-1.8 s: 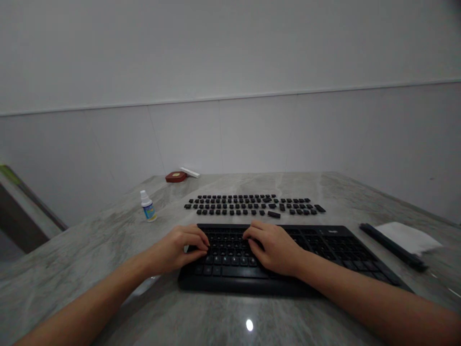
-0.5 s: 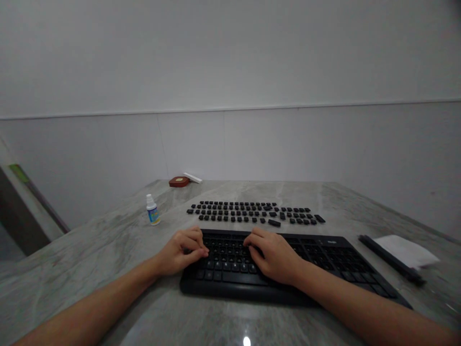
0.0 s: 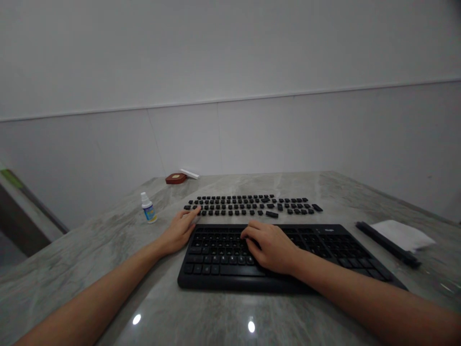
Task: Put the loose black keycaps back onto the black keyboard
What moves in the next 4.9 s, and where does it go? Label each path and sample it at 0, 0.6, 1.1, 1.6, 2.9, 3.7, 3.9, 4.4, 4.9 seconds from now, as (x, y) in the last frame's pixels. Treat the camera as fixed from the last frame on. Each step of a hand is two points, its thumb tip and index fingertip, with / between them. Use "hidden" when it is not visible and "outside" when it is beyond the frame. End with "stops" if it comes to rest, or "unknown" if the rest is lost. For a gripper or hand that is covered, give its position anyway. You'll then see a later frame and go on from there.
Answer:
black keycap: (197, 212) (192, 220) (197, 228) (204, 239) (212, 250) stops
left hand: (194, 224)/(202, 210) (191, 223)/(197, 219) (184, 226)/(185, 232) (205, 241)/(200, 242) (211, 253)/(209, 258) stops
right hand: (251, 241)/(242, 241) (251, 241)/(243, 241) (250, 241)/(243, 241) (250, 241)/(243, 241) (237, 291)/(218, 245) stops

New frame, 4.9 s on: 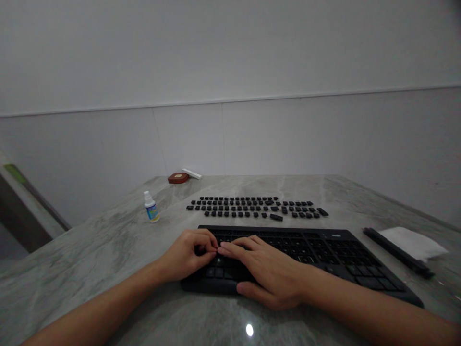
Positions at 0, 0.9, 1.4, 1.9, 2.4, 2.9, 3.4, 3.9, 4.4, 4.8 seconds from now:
black keycap: (207, 213) (207, 213) (207, 213) (207, 213) (207, 213) (207, 213) (206, 213) (199, 220) (221, 231) (225, 235)
left hand: (215, 252)/(211, 261) (214, 257)/(207, 269) (208, 242)/(213, 247) (202, 228)/(207, 230) (194, 213)/(194, 218) (202, 217)/(208, 211) (202, 218)/(207, 217) (199, 220)/(202, 220) (217, 233)/(222, 229) (221, 239)/(226, 231)
right hand: (241, 293)/(220, 249) (235, 308)/(217, 249) (237, 295)/(222, 252) (236, 291)/(224, 263) (235, 292)/(223, 263) (235, 292)/(222, 263) (235, 290)/(223, 263) (236, 290)/(223, 263) (238, 283)/(227, 260) (238, 282)/(227, 260)

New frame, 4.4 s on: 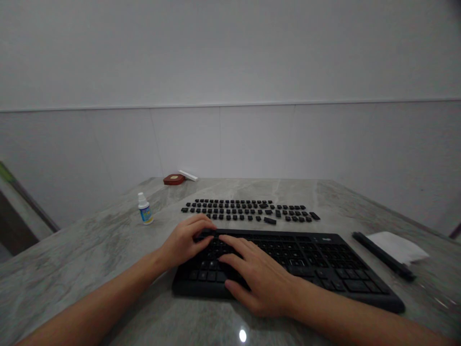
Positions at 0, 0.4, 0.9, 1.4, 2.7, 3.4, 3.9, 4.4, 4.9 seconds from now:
black keycap: (214, 235) (218, 238) (218, 248) (219, 247) (217, 255) stops
left hand: (210, 236)/(216, 232) (214, 242)/(220, 234) (217, 248)/(220, 252) (217, 251)/(220, 244) (217, 258)/(218, 261) (215, 260)/(216, 266) (212, 262)/(216, 268) (212, 262)/(211, 272) (211, 262)/(207, 270)
right hand: (230, 286)/(219, 263) (230, 285)/(219, 263) (230, 286)/(220, 264) (230, 286)/(220, 264) (230, 273)/(227, 264) (230, 274)/(218, 260) (230, 277)/(219, 263) (228, 285)/(216, 265) (227, 285)/(216, 265)

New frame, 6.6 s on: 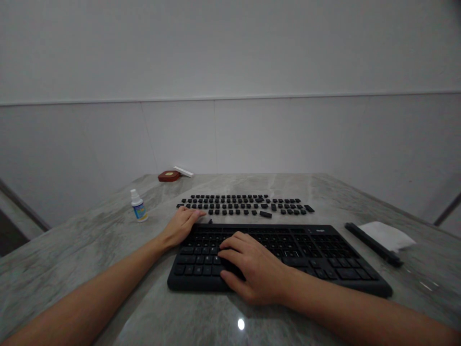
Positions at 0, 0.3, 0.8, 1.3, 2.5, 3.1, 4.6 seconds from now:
black keycap: (210, 221) (210, 221) (215, 223) (207, 217) (228, 239) (222, 249) (222, 250)
left hand: (200, 211)/(207, 215) (204, 218)/(212, 224) (212, 226)/(219, 224) (207, 218)/(212, 221) (227, 245)/(225, 243) (224, 252)/(220, 252) (219, 251)/(220, 253)
right hand: (223, 275)/(216, 261) (223, 278)/(217, 262) (223, 276)/(217, 262) (226, 266)/(218, 257) (231, 245)/(226, 245) (227, 252)/(221, 253) (225, 252)/(219, 256)

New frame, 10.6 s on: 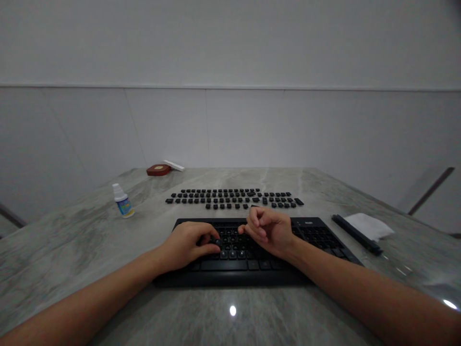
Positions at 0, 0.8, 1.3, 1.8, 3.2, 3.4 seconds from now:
right hand: (259, 224)/(259, 226) (261, 225)/(262, 227) (252, 245)/(253, 252) (252, 284)/(257, 282) (246, 292)/(242, 293) (243, 293)/(239, 290)

